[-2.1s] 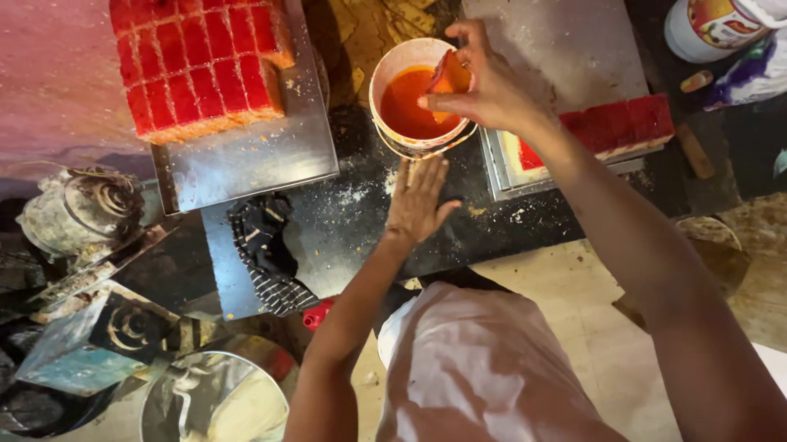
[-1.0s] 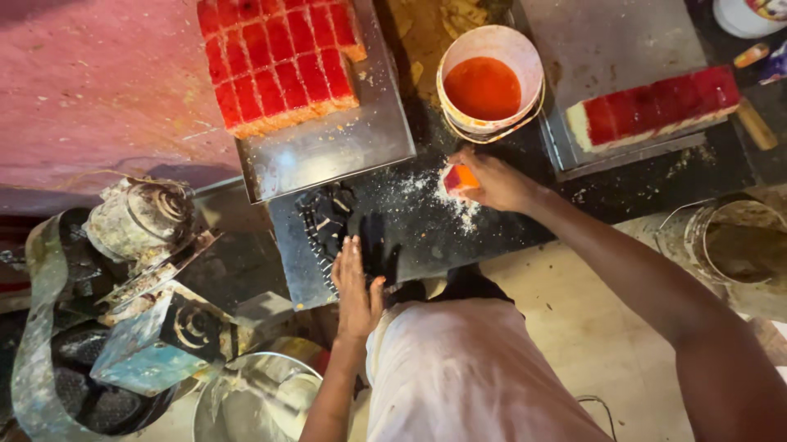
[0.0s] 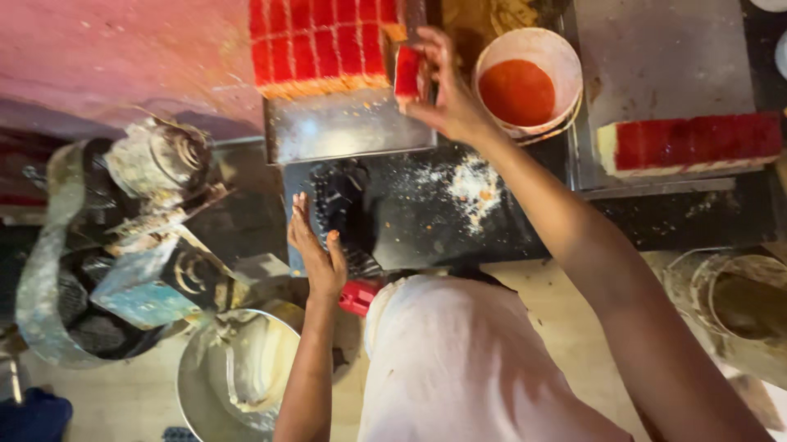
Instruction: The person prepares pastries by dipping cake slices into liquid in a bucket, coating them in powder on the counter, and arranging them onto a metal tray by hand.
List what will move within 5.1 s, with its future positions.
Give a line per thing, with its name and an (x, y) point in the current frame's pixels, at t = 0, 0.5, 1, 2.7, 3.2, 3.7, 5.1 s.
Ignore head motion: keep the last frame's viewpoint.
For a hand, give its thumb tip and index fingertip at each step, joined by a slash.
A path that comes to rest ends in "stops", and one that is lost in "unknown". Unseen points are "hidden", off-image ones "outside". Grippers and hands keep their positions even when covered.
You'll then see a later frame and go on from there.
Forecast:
red-topped cake slice: (408, 74) (404, 43) (388, 41) (379, 51) stops
white and purple powder packet: hidden hidden hidden hidden hidden (717, 236) (515, 218)
left hand: (332, 229)/(293, 207) (266, 168)/(226, 139) (281, 133)/(241, 104) (449, 208)/(448, 184) (466, 227)/(465, 204) (564, 274)/(551, 188) (497, 211)/(513, 222)
right hand: (409, 109)/(424, 35) (415, 82)/(431, 18) (391, 50)/(423, 8) unknown

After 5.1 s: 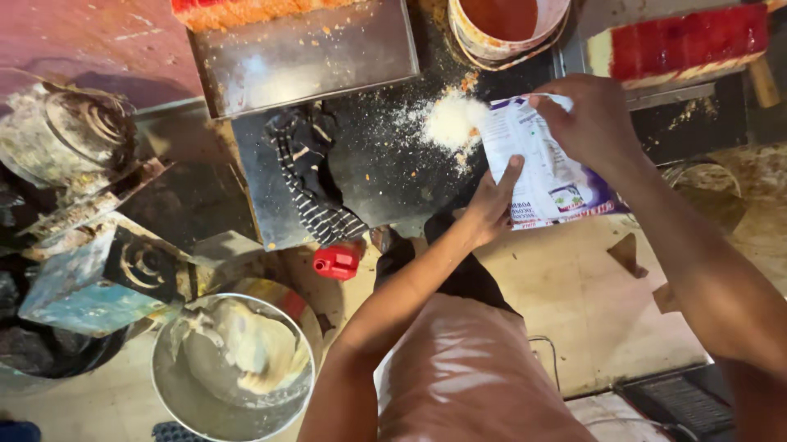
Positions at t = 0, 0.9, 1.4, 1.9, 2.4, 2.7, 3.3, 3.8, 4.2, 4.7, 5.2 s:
red-topped cake slice: (612, 55) (612, 55) (612, 55) (612, 55) (618, 68) (653, 5) (485, 16) (484, 22) (473, 28) (490, 9) (547, 30)
white and purple powder packet: (547, 162) outside outside outside stops
left hand: (520, 158)/(532, 168) (734, 199)/(757, 103) (509, 189)/(498, 163) (514, 142)/(475, 112) (435, 165)/(421, 139) (429, 180)/(413, 152) (435, 171)/(412, 145) (439, 170)/(414, 143) (437, 169)/(412, 143) (438, 164)/(411, 138) (468, 161)/(450, 119)
right hand: (533, 106)/(539, 97) outside outside unknown

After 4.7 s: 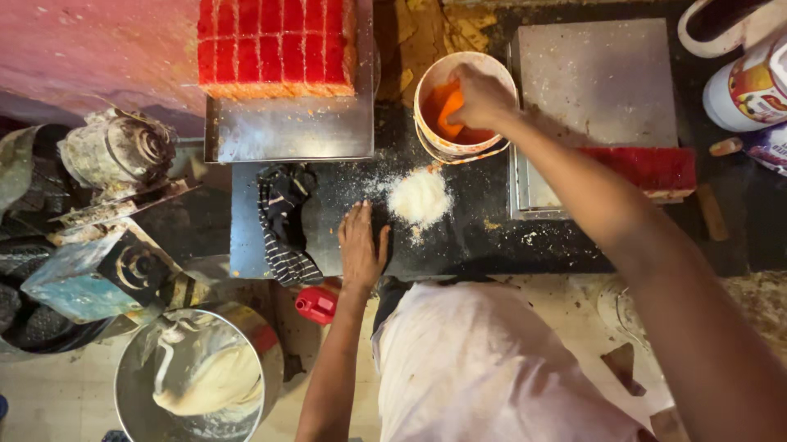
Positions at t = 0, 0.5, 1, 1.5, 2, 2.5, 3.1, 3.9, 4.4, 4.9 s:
red-topped cake slice: (453, 108) (466, 138) (408, 197) (401, 192) (411, 183) (406, 182) (217, 129) (219, 117) stops
red-topped cake slice: (572, 170) (572, 170) (572, 170) (572, 170) (572, 170) (572, 170) (572, 170) (572, 170) (551, 179) (570, 129)
left hand: (387, 226)/(365, 199) (412, 228)/(403, 190) (339, 251)/(327, 218) (339, 262)/(318, 230) (327, 276)/(293, 253) (269, 260)/(228, 238) (187, 157)/(188, 136) (186, 151)/(173, 129) (322, 224)/(294, 184) (404, 244)/(386, 208)
right hand: (449, 121)/(455, 80) (459, 143)/(488, 84) (410, 205)/(407, 153) (402, 213)/(403, 162) (406, 196)/(413, 162) (401, 189)/(414, 151) (210, 152)/(223, 91) (233, 142)/(225, 88) (540, 205)/(538, 125) (558, 160)/(560, 85)

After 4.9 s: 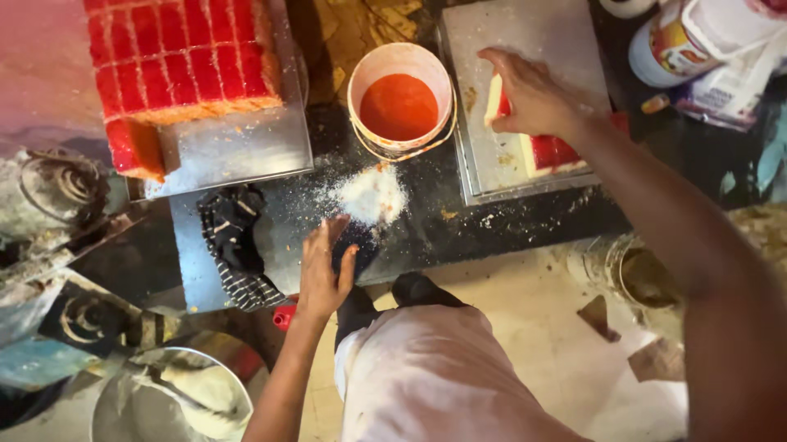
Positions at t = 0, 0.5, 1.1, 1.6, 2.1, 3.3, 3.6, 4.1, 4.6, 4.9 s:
red-topped cake slice: (500, 101) (484, 36) (395, 111) (389, 113) (390, 91) (359, 184) (367, 185) (363, 182) stops
left hand: (354, 248)/(325, 217) (381, 188)/(349, 146) (335, 242)/(297, 214) (343, 249)/(302, 222) (339, 258)/(297, 233) (307, 258)/(265, 233) (289, 273)/(244, 251) (291, 269)/(245, 247) (296, 274)/(250, 251) (272, 276)/(224, 254)
right hand: (493, 134)/(481, 58) (473, 76)/outside (388, 111)/(386, 83) (398, 120)/(387, 80) (390, 92)/(387, 64) (364, 195)/(344, 162) (373, 193)/(353, 158) (363, 199)/(359, 152) (359, 193)/(359, 155) (357, 201)/(354, 151)

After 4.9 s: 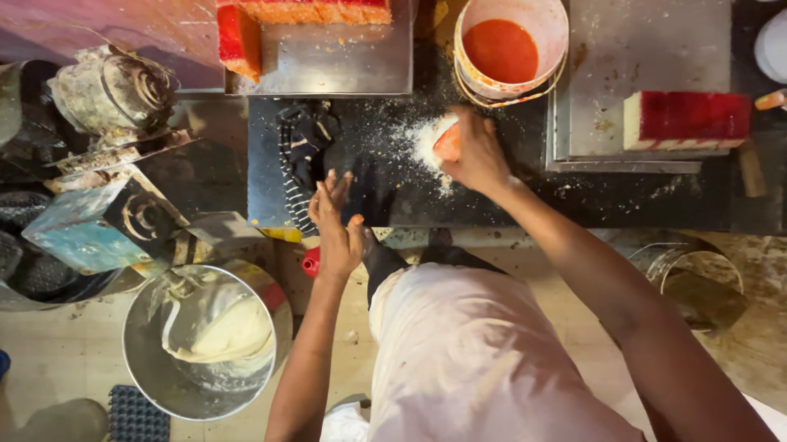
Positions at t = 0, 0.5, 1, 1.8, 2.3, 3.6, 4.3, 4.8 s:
red-topped cake slice: (448, 144) (314, 73) (276, 62) (260, 44) (271, 48) stops
red-topped cake slice: (646, 119) (646, 119) (646, 119) (646, 119) (646, 119) (562, 54) (509, 63) (495, 80)
left hand: (355, 213)/(317, 179) (246, 186)/(183, 158) (239, 108)/(165, 63) (246, 89)/(169, 30) (242, 103)/(167, 35) (526, 152)/(513, 101) (485, 162)/(460, 123) (471, 179)/(448, 142)
right hand: (442, 161)/(456, 107) (320, 94)/(314, 25) (289, 95)/(297, 20) (292, 92)/(298, 14) (462, 93)/(460, 71) (556, 90)/(566, 11) (505, 82)/(503, 43) (500, 94)/(495, 43)

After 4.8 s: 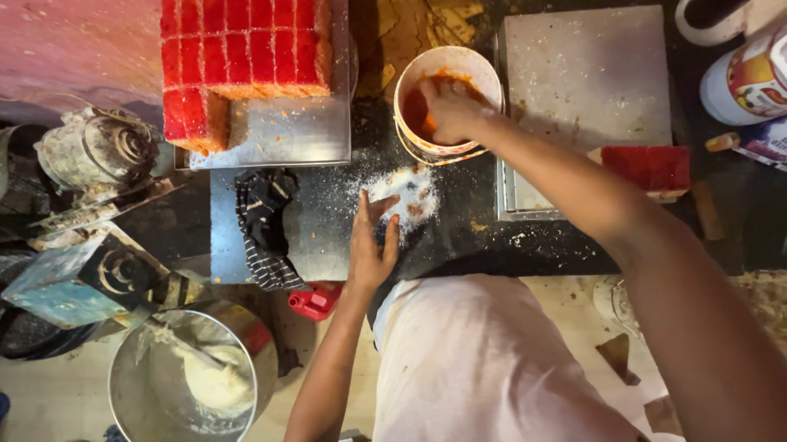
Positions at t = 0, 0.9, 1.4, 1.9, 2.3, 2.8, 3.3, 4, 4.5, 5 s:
red-topped cake slice: (429, 120) (443, 103) (409, 167) (393, 188) (390, 187) (392, 180) (329, 180) (210, 105) (211, 98) (215, 114)
left hand: (394, 221)/(361, 189) (401, 191)/(370, 168) (377, 208)/(355, 179) (319, 241)/(284, 218) (318, 245)/(282, 222) (321, 251)/(280, 231) (263, 249)/(213, 233) (190, 163)/(120, 132) (205, 151)/(142, 125) (300, 183)/(248, 145)
right hand: (439, 132)/(428, 85) (446, 111)/(448, 64) (412, 179)/(415, 131) (403, 200)/(386, 161) (406, 206)/(385, 162) (398, 190)/(398, 155) (349, 180)/(354, 135) (245, 131)/(239, 71) (254, 131)/(255, 70) (463, 106)/(469, 69)

